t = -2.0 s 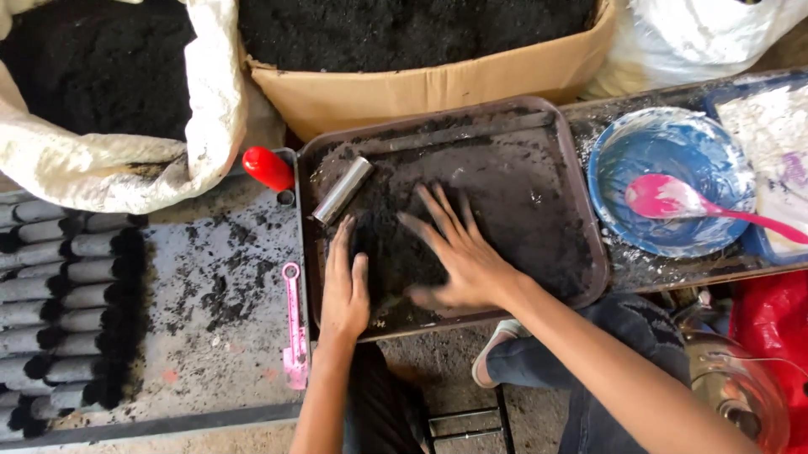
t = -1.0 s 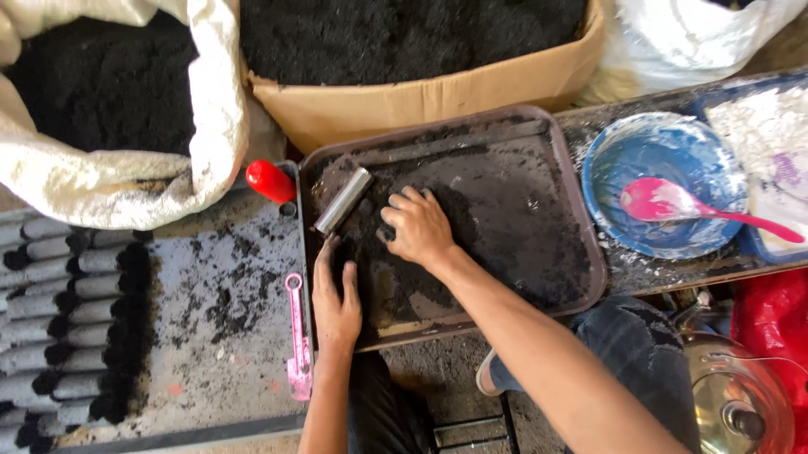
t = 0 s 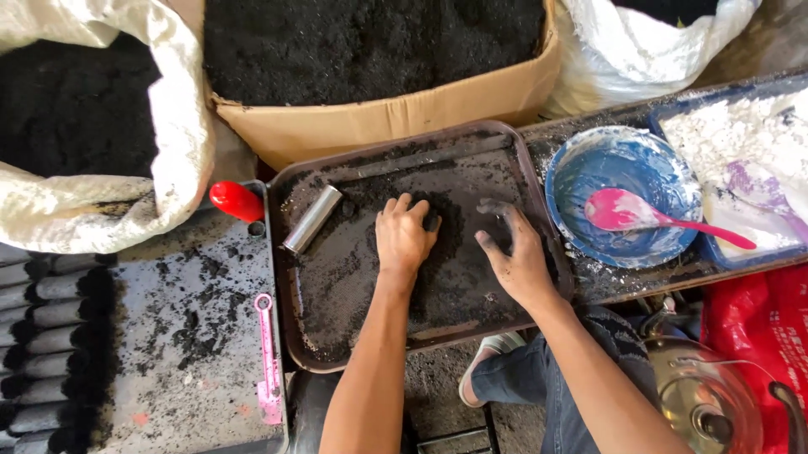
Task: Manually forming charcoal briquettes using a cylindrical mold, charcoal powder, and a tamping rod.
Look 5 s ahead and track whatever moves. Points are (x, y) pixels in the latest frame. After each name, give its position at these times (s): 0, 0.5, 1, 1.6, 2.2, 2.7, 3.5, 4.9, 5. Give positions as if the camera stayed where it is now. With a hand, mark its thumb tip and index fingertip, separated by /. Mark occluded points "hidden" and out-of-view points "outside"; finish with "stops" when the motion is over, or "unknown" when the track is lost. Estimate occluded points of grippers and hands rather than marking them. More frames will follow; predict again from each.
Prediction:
metal cylindrical mold: (312, 219) (312, 219) (312, 219) (320, 205) (305, 301) (332, 280) (318, 291) (327, 282) (328, 285)
left hand: (439, 220)/(424, 219) (411, 271)/(391, 227) (394, 279)/(378, 254) (334, 230)/(308, 199) (324, 284)/(312, 281) (339, 270)/(332, 271) (320, 281)/(317, 283) (332, 268)/(326, 274) (333, 269)/(327, 275)
right hand: (476, 231)/(479, 210) (405, 267)/(412, 204) (391, 262)/(384, 234) (436, 292)/(426, 244) (424, 262)/(422, 235) (384, 269)/(366, 236) (394, 256)/(391, 246) (433, 186)/(426, 207) (434, 194)/(423, 208)

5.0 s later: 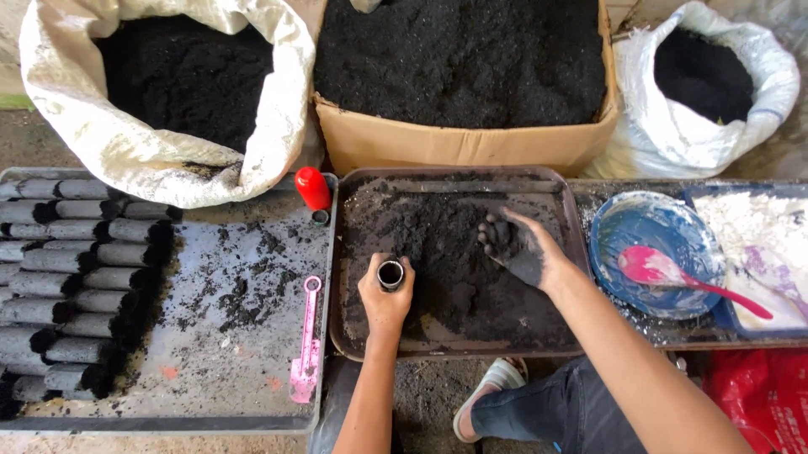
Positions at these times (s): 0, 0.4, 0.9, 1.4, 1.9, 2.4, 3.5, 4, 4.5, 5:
metal cylindrical mold: (390, 275) (392, 276) (384, 262) (385, 263) (385, 261) (386, 262) (392, 261) (402, 255) (393, 254) (392, 257)
left hand: (404, 259)/(399, 263) (406, 262)/(399, 263) (399, 250)/(391, 251) (399, 260)/(392, 254) (401, 253)/(396, 247) (405, 253)/(392, 247) (410, 251)/(398, 252) (416, 246)/(409, 246) (410, 247)/(402, 248) (407, 250)/(400, 251)
right hand: (508, 211)/(494, 222) (474, 250)/(477, 234) (426, 256)/(423, 235) (387, 268)/(378, 252) (435, 275)/(435, 248) (470, 320)/(474, 274) (461, 313)/(465, 270) (459, 278)/(462, 241) (467, 289)/(465, 259) (473, 278)/(472, 269)

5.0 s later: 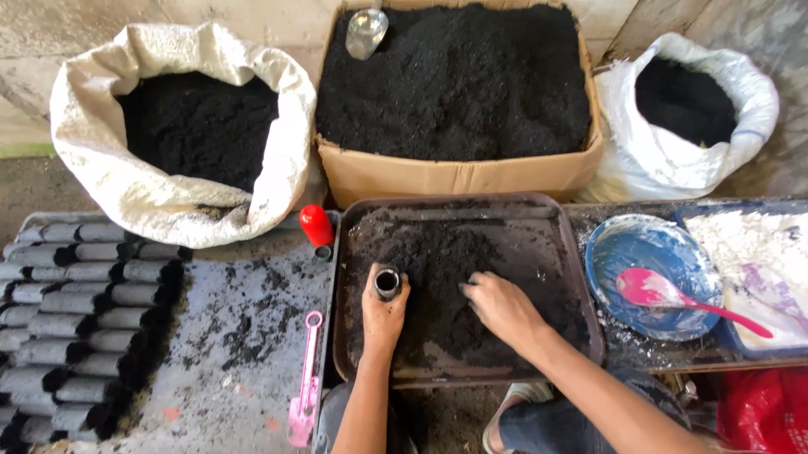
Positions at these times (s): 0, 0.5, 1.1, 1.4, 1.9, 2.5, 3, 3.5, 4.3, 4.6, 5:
left hand: (402, 276)/(396, 278) (404, 276)/(396, 274) (405, 273)/(385, 262) (403, 275)/(392, 274) (403, 275)/(394, 275) (404, 273)/(375, 255) (400, 277)/(385, 266) (405, 274)/(381, 266) (393, 271)/(382, 265) (388, 277)/(396, 273) (402, 278)/(395, 264)
right hand: (470, 302)/(468, 293) (402, 284)/(401, 261) (414, 276)/(412, 262) (451, 316)/(450, 288) (475, 305)/(466, 299) (387, 283)/(381, 254) (416, 282)/(412, 267) (459, 314)/(455, 307) (388, 284)/(383, 255) (401, 309)/(389, 291) (397, 297)/(402, 288)

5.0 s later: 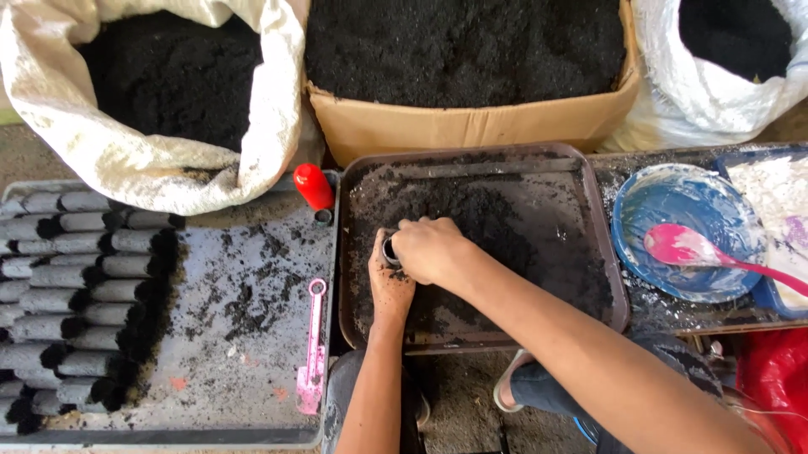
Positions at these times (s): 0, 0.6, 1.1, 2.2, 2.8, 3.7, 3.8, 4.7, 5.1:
left hand: (413, 244)/(404, 228) (414, 240)/(401, 240) (415, 238)/(399, 233) (414, 239)/(400, 234) (414, 239)/(401, 239) (413, 240)/(398, 234) (391, 232)/(394, 228) (413, 240)/(400, 231) (419, 250)/(403, 232)
right hand: (408, 264)/(412, 254) (450, 225)/(432, 214) (453, 269)/(448, 262) (438, 264)/(445, 238) (509, 315)/(488, 282) (426, 251)/(418, 239) (398, 247)/(391, 229) (415, 263)/(419, 252) (416, 262)/(421, 262)

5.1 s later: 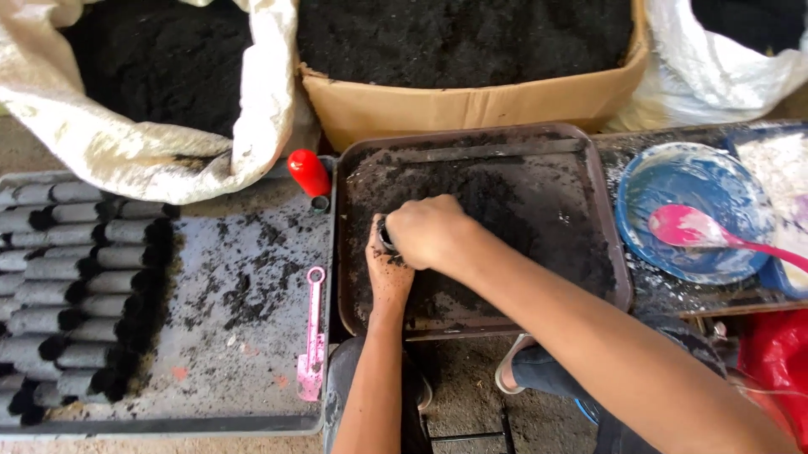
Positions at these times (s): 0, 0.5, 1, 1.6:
left hand: (416, 235)/(400, 217) (421, 243)/(406, 224) (414, 242)/(407, 230) (411, 233)/(405, 233)

